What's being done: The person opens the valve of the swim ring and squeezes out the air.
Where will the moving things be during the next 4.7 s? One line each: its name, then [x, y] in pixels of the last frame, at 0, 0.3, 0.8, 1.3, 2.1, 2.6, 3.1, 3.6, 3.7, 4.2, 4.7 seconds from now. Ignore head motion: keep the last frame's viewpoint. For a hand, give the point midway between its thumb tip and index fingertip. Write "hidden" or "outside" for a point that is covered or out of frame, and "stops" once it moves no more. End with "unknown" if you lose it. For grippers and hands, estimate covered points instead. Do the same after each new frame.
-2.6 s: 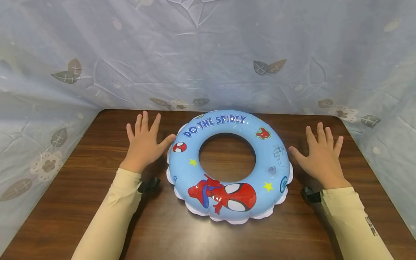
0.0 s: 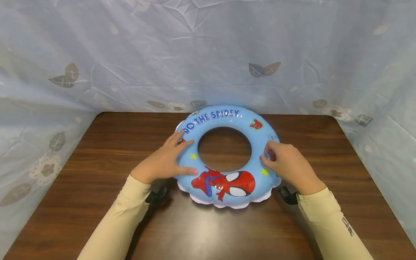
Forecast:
right hand: [264, 159] [265, 160] [265, 156] [264, 155] [265, 154] [265, 152] [267, 151] [268, 146] [267, 146] [268, 151] [268, 153]

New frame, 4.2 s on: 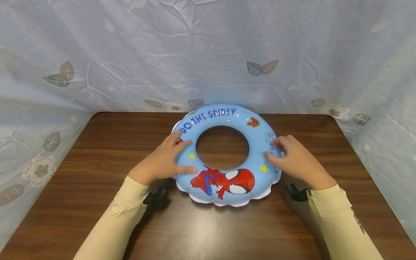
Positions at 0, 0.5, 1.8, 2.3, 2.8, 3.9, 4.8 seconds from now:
right hand: [267, 151] [267, 152] [265, 154] [264, 151] [264, 147] [266, 145] [262, 143]

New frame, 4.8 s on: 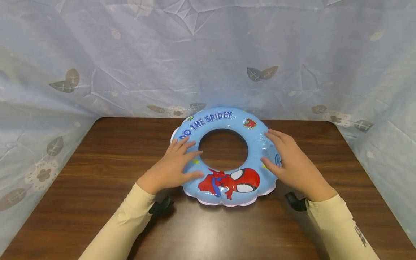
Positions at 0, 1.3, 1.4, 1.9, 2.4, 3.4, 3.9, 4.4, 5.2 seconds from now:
left hand: [202, 163] [213, 179] stops
right hand: [263, 148] [235, 181] [235, 181] [233, 183] stops

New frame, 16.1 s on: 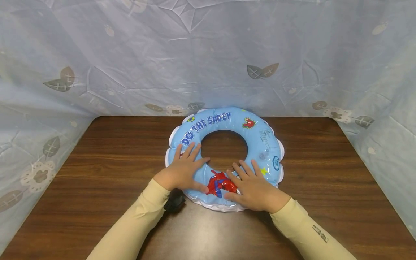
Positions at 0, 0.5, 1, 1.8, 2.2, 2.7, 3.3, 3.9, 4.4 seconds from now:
right hand: [225, 183] [225, 184] [226, 183] [236, 187] stops

